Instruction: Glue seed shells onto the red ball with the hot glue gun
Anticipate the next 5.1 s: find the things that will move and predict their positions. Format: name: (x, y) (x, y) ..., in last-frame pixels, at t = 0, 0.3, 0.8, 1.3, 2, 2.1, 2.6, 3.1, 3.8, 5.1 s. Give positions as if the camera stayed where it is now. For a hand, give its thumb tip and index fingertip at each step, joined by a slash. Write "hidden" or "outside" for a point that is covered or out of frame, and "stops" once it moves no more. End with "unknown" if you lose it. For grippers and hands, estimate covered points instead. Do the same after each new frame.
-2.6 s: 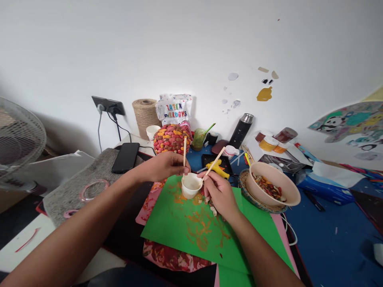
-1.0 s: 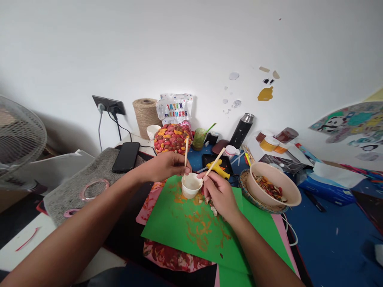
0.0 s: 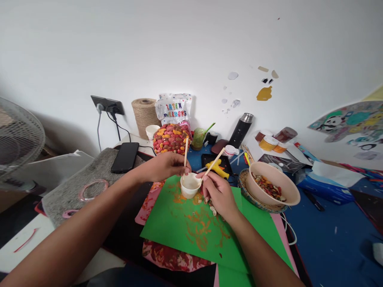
wooden stick: (186, 154) (186, 153) (187, 153) (189, 153) (190, 153) (190, 153) (165, 128) (186, 158) hidden hidden
wooden stick: (213, 164) (213, 165) (213, 164) (213, 164) (213, 162) (214, 162) (219, 165) (219, 165) (219, 166) (224, 168)
left hand: (190, 172)/(189, 175) (191, 172)/(189, 175) (192, 173)/(190, 176) (192, 171)/(191, 174) (193, 172)/(192, 174) (193, 172)/(193, 173) (180, 143)/(177, 141) (175, 172)/(171, 175) (197, 170)/(194, 172) (203, 174)/(202, 178)
right hand: (202, 175)/(195, 179) (203, 175)/(195, 179) (203, 175)/(195, 179) (203, 175)/(195, 179) (203, 175)/(195, 179) (204, 175)/(195, 179) (210, 170)/(201, 176) (211, 170)/(202, 176) (213, 169)/(202, 173) (223, 165)/(210, 170)

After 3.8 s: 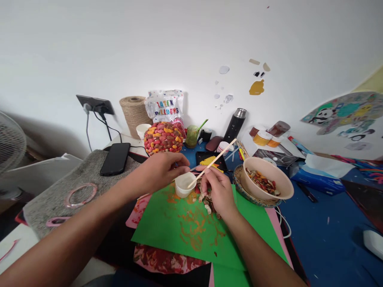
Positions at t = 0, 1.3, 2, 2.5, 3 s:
left hand: (189, 168)/(187, 171) (196, 172)/(195, 177) (193, 171)/(190, 178) (191, 171)/(185, 179) (191, 172)/(186, 180)
right hand: (205, 166)/(195, 172) (215, 163)/(202, 168) (213, 165)/(197, 174) (214, 163)/(203, 171) (214, 163)/(203, 171)

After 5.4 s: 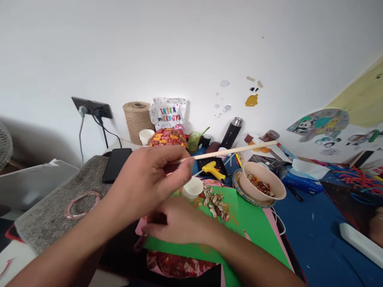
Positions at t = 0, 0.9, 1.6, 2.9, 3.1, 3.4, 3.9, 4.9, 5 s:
wooden stick: (230, 151) (236, 184) (233, 174) (218, 157) (218, 156) (218, 154) (218, 156) (221, 160) (221, 160)
pink thread snips: hidden (217, 180) (215, 175) (213, 175) (212, 174) (212, 176) (210, 175) (204, 175) (204, 175)
left hand: (190, 162)/(179, 179) (223, 189)/(212, 203) (225, 183)/(211, 197) (207, 166)/(197, 178) (208, 165)/(197, 177) (208, 165)/(198, 176) (206, 166)/(198, 178) (207, 170)/(199, 182) (207, 170)/(199, 182)

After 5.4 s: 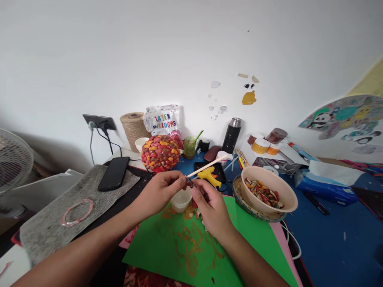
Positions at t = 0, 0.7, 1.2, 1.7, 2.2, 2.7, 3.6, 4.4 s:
wooden stick: (206, 167) (204, 167) (207, 168) (207, 167) (204, 164) (206, 168) (194, 161) (204, 159)
pink thread snips: (191, 183) (191, 183) (193, 182) (192, 183) (191, 184) (192, 183) (200, 177) (198, 180)
left hand: (189, 177)/(185, 191) (191, 179)/(183, 194) (188, 179)/(187, 190) (188, 177)/(182, 191) (191, 179)/(177, 195) (185, 178)/(180, 189) (190, 180)/(180, 192) (188, 177)/(187, 186)
right hand: (190, 187)/(184, 188) (191, 187)/(181, 187) (194, 183)/(184, 184) (194, 184)/(181, 188) (193, 186)/(181, 190) (194, 182)/(183, 189) (202, 179)/(192, 186) (198, 182)/(190, 187)

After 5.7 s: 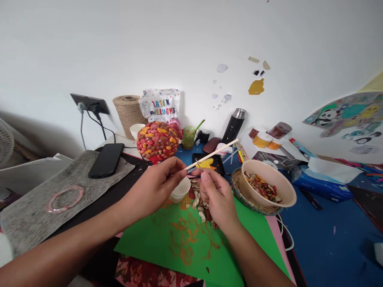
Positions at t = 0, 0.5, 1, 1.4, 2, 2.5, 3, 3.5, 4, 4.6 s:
left hand: (189, 171)/(186, 178) (190, 171)/(186, 179) (184, 172)/(181, 179) (191, 172)/(179, 187) (186, 173)/(180, 186) (182, 176)/(178, 183) (190, 181)/(175, 187) (191, 166)/(183, 178) (191, 170)/(182, 186) (184, 172)/(182, 181)

